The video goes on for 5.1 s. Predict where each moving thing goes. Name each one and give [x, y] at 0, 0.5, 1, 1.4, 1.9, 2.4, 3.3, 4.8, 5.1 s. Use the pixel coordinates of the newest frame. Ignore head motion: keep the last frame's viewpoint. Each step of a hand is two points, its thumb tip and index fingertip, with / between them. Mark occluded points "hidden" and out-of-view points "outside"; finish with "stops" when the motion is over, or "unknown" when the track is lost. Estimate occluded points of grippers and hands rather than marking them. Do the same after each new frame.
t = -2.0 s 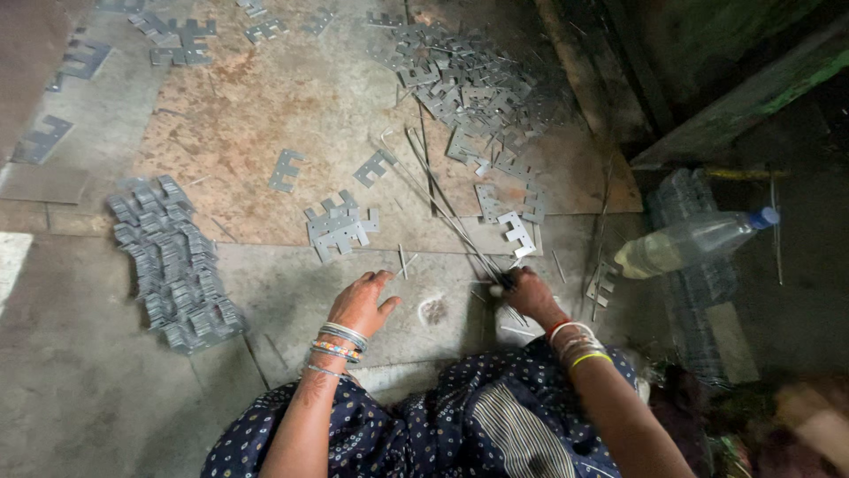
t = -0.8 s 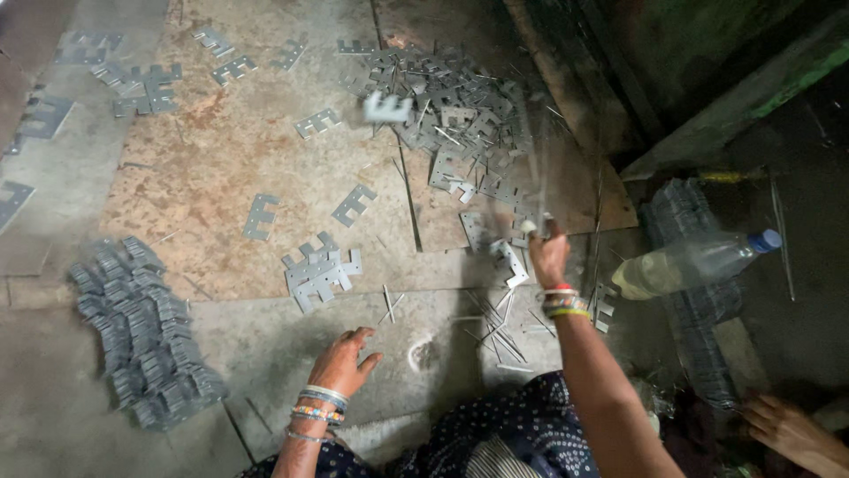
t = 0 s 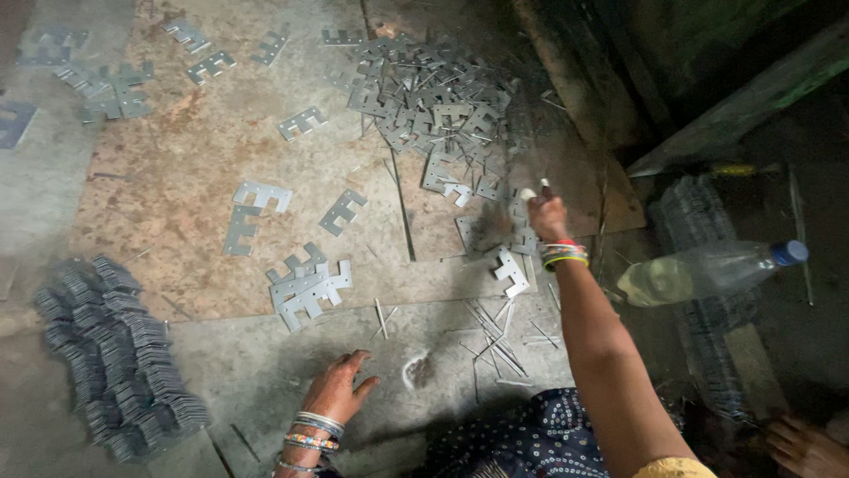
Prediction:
long bent metal wire rake: [533, 149] [562, 154] [544, 150] [579, 167] [575, 167] [556, 206] [479, 167] [466, 294] [440, 270]
heap of loose E-shaped metal plates: [438, 104] [438, 104] [438, 104] [438, 104] [438, 104] [438, 104] [448, 124] [431, 177] [431, 177]
right hand: [529, 197]/[545, 186] [550, 203]/[569, 190] [542, 199]/[560, 183] [563, 208]/[587, 190] [560, 211]/[582, 193] [551, 252]/[562, 227] [469, 213]/[483, 191] [488, 359]/[479, 348] [482, 332]/[484, 316]

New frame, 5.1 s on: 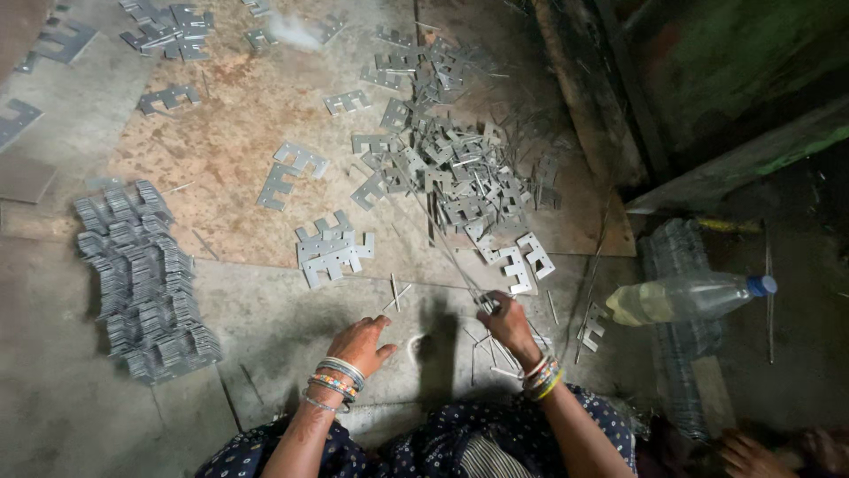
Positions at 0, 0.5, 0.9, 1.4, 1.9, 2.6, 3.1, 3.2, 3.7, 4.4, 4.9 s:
long bent metal wire rake: [451, 255] [583, 208] [553, 177] [550, 165] [555, 142] [490, 108] [519, 237] [539, 241] [476, 99] [527, 237] [531, 149]
heap of loose E-shaped metal plates: [458, 170] [458, 170] [467, 163] [464, 156] [464, 148] [457, 136] [459, 166] [463, 168] [449, 160] [464, 178] [457, 177]
left hand: [394, 348]/[386, 323] [397, 346]/[389, 321] [399, 348]/[391, 324] [400, 345]/[393, 321] [400, 340]/[392, 314] [406, 339]/[397, 315] [408, 353]/[400, 330] [411, 351]/[403, 327] [412, 344]/[400, 323] [414, 345]/[405, 324] [420, 336]/[411, 313]
right hand: [482, 318]/[484, 304] [567, 235]/[582, 234] [538, 213]/[543, 207] [543, 192]/[544, 190] [544, 155]/[546, 157] [485, 141]/[492, 128] [538, 298]/[538, 279] [547, 282]/[550, 268] [472, 128]/[485, 128] [536, 279]/[545, 255] [523, 176]/[536, 168]

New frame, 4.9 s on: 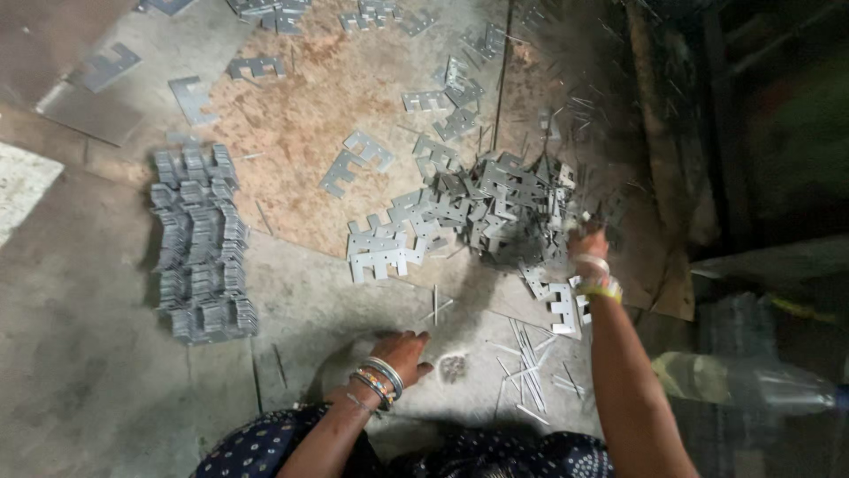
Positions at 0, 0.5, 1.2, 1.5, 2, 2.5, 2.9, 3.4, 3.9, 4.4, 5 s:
long bent metal wire rake: [584, 202] [538, 301] [574, 293] [534, 322] [604, 269] [527, 226] [508, 305] [583, 226] [520, 324] [604, 337] [633, 321]
heap of loose E-shaped metal plates: [501, 210] [522, 230] [508, 224] [497, 226] [488, 225] [482, 217] [485, 248] [478, 239] [479, 256] [487, 258] [496, 273]
left hand: [429, 369]/[424, 341] [435, 366]/[432, 340] [444, 360]/[439, 335] [441, 361]/[439, 334] [442, 361]/[441, 332] [443, 362]/[443, 332] [442, 365]/[440, 335] [441, 359]/[439, 329] [437, 355]/[435, 326] [428, 374]/[427, 340] [435, 381]/[433, 345]
right hand: [568, 227]/[583, 222] [531, 384]/[544, 356] [562, 340]/[580, 331] [508, 395]/[525, 376] [579, 306]/[590, 303] [511, 275]/[523, 259] [495, 387]/[509, 366] [566, 260]/[574, 261] [516, 407]/[528, 376] [583, 393]/[604, 379] [615, 396]/[635, 376]

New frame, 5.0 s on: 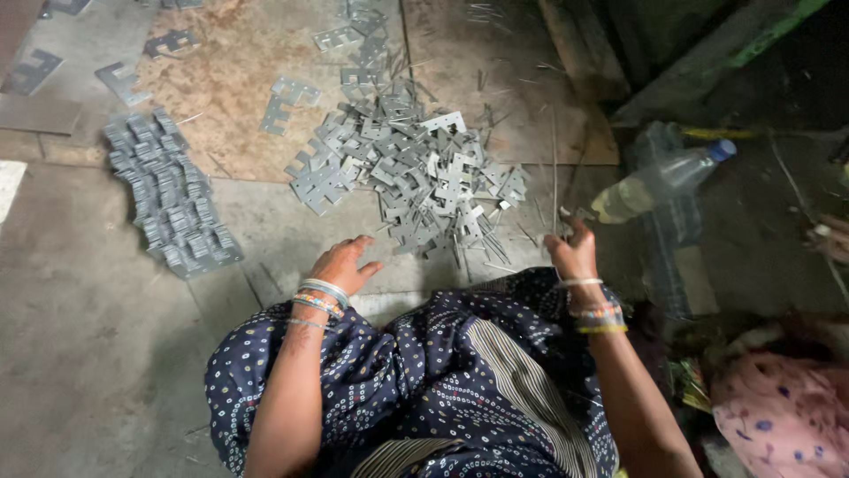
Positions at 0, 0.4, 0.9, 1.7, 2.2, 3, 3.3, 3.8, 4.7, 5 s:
long bent metal wire rake: [560, 175] [510, 148] [529, 166] stops
heap of loose E-shaped metal plates: [414, 170] [397, 177] stops
E-shaped metal plate: hidden [376, 250] [383, 246] [350, 258] [343, 254] [329, 271] [327, 273] [349, 270] [291, 476] [291, 476]
left hand: [379, 265]/[371, 240] [372, 252]/[360, 234] [374, 263]/[377, 251] [340, 261]/[342, 251] [310, 247]/[312, 247] [318, 258]/[312, 254] [332, 270]/[313, 261] [349, 282]/[352, 260] outside outside/[703, 472]
right hand: [548, 235]/[563, 214] [510, 222]/[530, 194] [471, 232]/[475, 216] [446, 278]/[439, 269] [445, 284]/[438, 267] [445, 286]/[438, 270] [448, 282]/[436, 266] [445, 287]/[438, 270] [436, 275]/[430, 263] [433, 273]/[428, 260]

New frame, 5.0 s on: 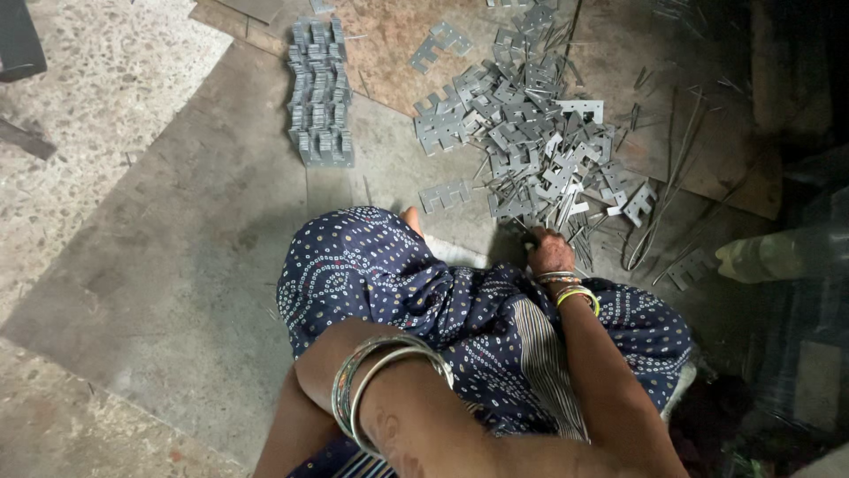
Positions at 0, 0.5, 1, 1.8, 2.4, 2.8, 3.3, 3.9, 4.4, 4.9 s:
E-shaped metal plate: [444, 195] [444, 195] [444, 195] [444, 195] [463, 169] [469, 166] [503, 153] [510, 195] [511, 196] [490, 233]
E-shaped metal plate: hidden hidden hidden hidden [546, 235] [545, 229] [541, 220] [541, 231] [531, 238] [518, 247]
left hand: [740, 361]/[763, 326] [799, 370]/[826, 339] [708, 322]/[730, 301] [435, 191]/[442, 164] [450, 198]/[451, 191] [453, 198]/[461, 179] [491, 192]/[484, 182] [515, 237]/[516, 243] [513, 201]/[506, 253] [515, 262]/[491, 268]
right hand: [530, 247]/[530, 234] [529, 243]/[527, 230] [542, 232]/[537, 220] [529, 247]/[529, 232] [556, 233]/[552, 230] [551, 238]/[550, 233] [548, 234]/[546, 218] [543, 241]/[540, 227] [531, 250]/[528, 234] [533, 264]/[520, 249]

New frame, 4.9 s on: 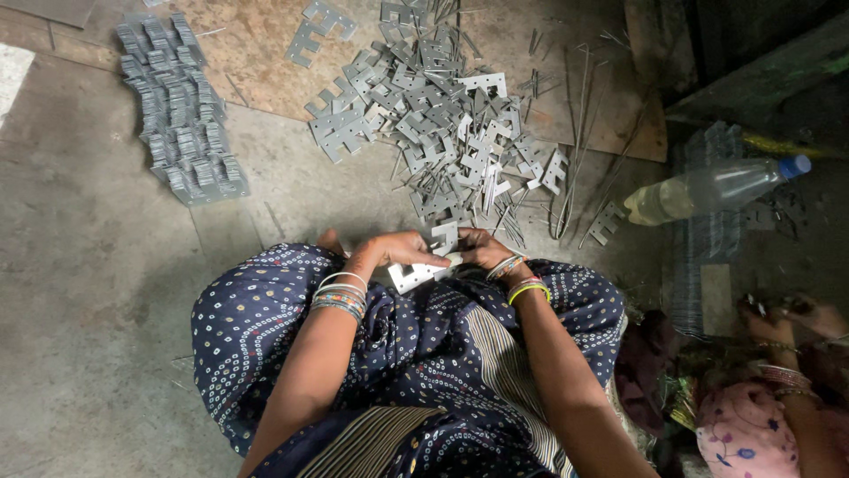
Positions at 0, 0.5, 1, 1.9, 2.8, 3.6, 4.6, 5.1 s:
E-shaped metal plate: [414, 272] [402, 207] [385, 189] [381, 191] [386, 191] [378, 189] [395, 195] [392, 189]
E-shaped metal plate: hidden [486, 208] [444, 204] hidden hidden hidden hidden hidden
left hand: [444, 266]/[421, 273] [417, 198]/[414, 201] [402, 169]/[397, 170] [403, 172]/[399, 175] [381, 159]/[404, 175] [379, 157]/[401, 174] [417, 189]/[414, 184] [409, 175]/[381, 175]
right hand: [462, 260]/[446, 245] [487, 216]/[486, 205] [455, 213]/[462, 189] [483, 198]/[480, 192] [480, 208]/[479, 195] [457, 224]/[458, 198] [483, 193]/[473, 163] [485, 197]/[483, 184]

